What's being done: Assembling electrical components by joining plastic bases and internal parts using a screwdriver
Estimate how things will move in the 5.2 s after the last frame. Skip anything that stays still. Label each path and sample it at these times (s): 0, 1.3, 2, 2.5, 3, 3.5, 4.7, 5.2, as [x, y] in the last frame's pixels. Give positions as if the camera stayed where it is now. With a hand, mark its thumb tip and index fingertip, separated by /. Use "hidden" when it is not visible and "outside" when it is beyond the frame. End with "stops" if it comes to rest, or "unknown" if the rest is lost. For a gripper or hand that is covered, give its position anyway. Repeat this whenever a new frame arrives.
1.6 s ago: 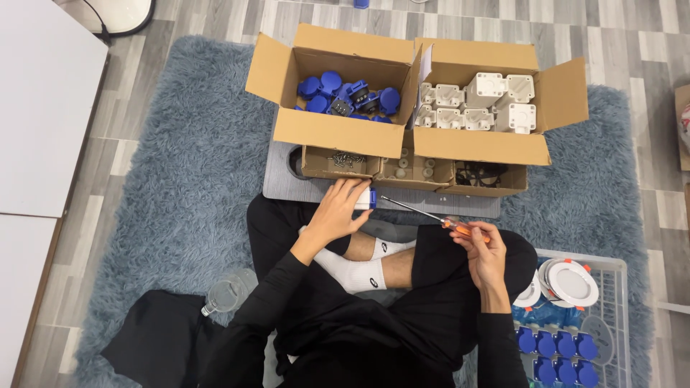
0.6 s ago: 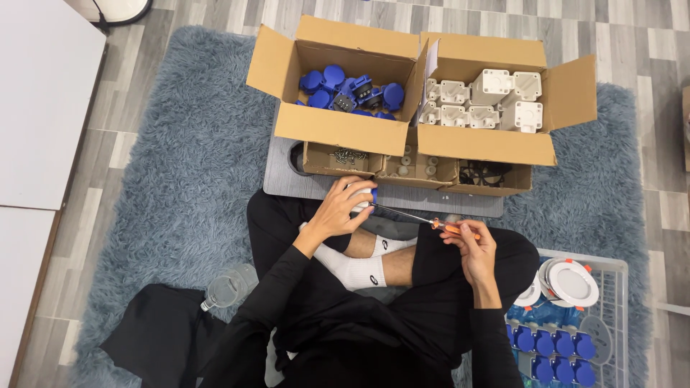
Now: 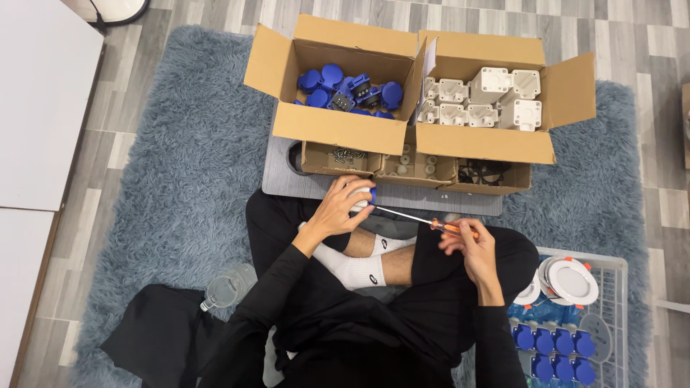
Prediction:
right hand: [464, 222]/[454, 222] [456, 222]/[447, 223] [451, 229]/[454, 218] [453, 228]/[454, 218] [455, 226]/[453, 219] [455, 227]/[453, 220] [456, 229]/[454, 219] [452, 235]/[456, 222]

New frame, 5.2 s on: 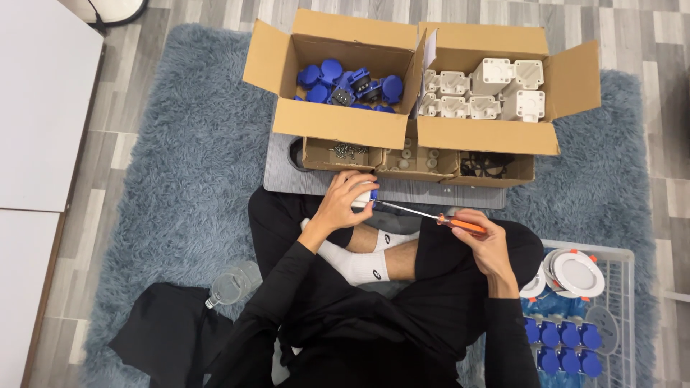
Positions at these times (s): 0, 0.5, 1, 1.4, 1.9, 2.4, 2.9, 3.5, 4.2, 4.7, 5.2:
left hand: [372, 203]/[378, 186] [377, 200]/[381, 192] [378, 194]/[380, 189] [357, 175]/[364, 171] [372, 204]/[376, 176] [378, 206]/[374, 196] [375, 203]/[376, 197] [372, 203]/[377, 197] stops
right hand: [452, 229]/[457, 215] [462, 224]/[456, 217] [472, 224]/[465, 215] [477, 225]/[471, 215] [478, 223]/[474, 212] [478, 222]/[470, 216] [470, 222]/[463, 216] [458, 224]/[453, 217] [457, 218]/[452, 215] [459, 221]/[454, 217] [456, 226]/[459, 212]

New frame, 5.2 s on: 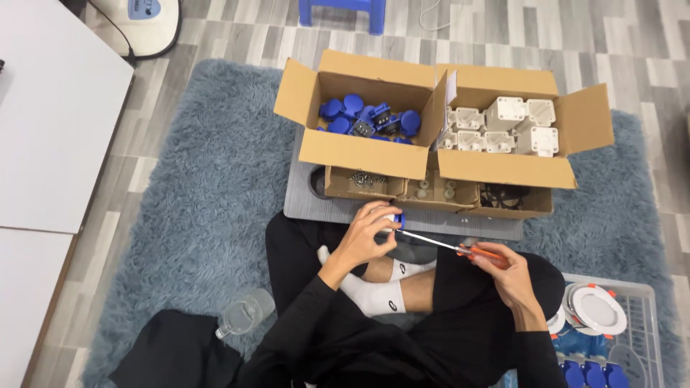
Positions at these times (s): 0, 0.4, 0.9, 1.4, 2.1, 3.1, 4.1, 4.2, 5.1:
white socket with blue cap: [391, 221] [391, 222] [385, 219] [378, 233] [380, 227] stops
left hand: [392, 234]/[399, 227] [394, 234]/[398, 228] [398, 231]/[403, 227] [366, 202]/[367, 202] [384, 242]/[388, 213] [391, 238]/[392, 232] [391, 238]/[396, 232] stops
right hand: [475, 259]/[478, 245] [487, 253]/[485, 247] [495, 261]/[493, 252] [493, 265]/[489, 256] [496, 263]/[489, 253] [484, 259]/[476, 251] [472, 255]/[470, 247] [470, 259]/[471, 248] [466, 257]/[469, 244]

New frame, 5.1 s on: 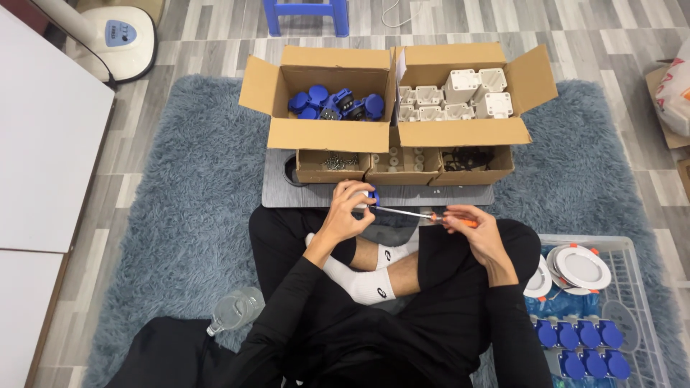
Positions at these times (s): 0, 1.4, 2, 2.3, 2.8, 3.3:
orange-handled screwdriver: [426, 216] [432, 225] [410, 265] [407, 274] [403, 278] [402, 278]
left hand: [368, 209]/[374, 202] [357, 190]/[361, 189] [373, 210]/[381, 194] [365, 208]/[377, 198] [372, 216]/[382, 195] [372, 214]/[376, 193]
right hand: [446, 218]/[448, 206] [456, 220]/[453, 223] [427, 256]/[424, 252] [420, 270]/[414, 259] stops

